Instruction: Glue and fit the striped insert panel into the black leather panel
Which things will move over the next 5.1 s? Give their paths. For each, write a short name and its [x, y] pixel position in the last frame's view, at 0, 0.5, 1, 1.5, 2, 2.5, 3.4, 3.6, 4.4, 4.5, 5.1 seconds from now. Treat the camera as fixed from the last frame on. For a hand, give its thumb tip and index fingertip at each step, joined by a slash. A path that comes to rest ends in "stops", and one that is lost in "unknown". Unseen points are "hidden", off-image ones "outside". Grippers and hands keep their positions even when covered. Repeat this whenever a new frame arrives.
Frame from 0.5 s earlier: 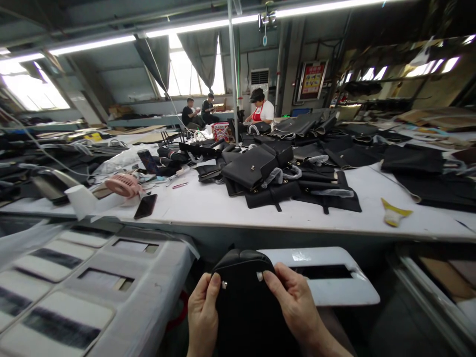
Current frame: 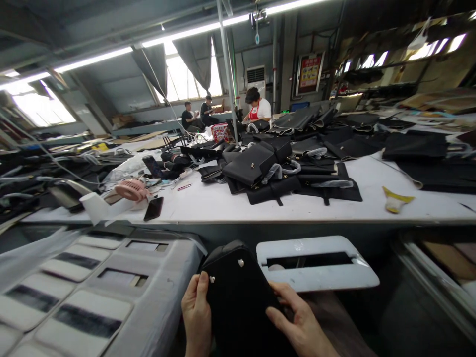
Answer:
black leather bag piece with studded panel: [238, 300] [248, 313] [243, 304] [234, 298] [233, 317] [234, 311] [241, 339] [225, 329] [226, 330] [230, 330] [233, 318]
left hand: [207, 276]/[209, 291] [216, 286]/[213, 277] [223, 291]/[216, 274] [213, 283]/[216, 271] [232, 264]/[238, 246] [241, 280]/[246, 255] [240, 262]/[242, 244] [218, 253]/[225, 240] [226, 309]/[213, 274] [228, 308]/[214, 279] [221, 291]/[220, 275]
right hand: [269, 309]/[264, 289] [276, 351]/[272, 313] [257, 278]/[262, 262] [240, 259]/[238, 262] [236, 270]/[232, 276] [243, 307]/[230, 312] outside [226, 355]/outside [222, 273]/[221, 278] [224, 270]/[223, 276] [228, 261]/[227, 263]

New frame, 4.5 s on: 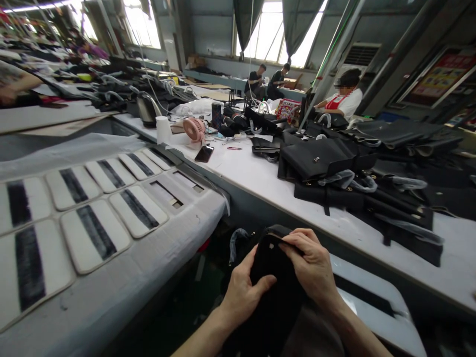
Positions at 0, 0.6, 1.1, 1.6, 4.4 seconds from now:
black leather bag piece with studded panel: [274, 295] [276, 286] [292, 279] [293, 275] [257, 288]
left hand: [273, 276]/[264, 243] [269, 257]/[268, 242] [275, 255]/[266, 244] [276, 241]/[264, 236] [230, 279]/[211, 257]
right hand: [282, 243]/[280, 247] [286, 237]/[285, 238] [323, 248]/[327, 254] [319, 259]/[325, 260] [280, 268]/[281, 255]

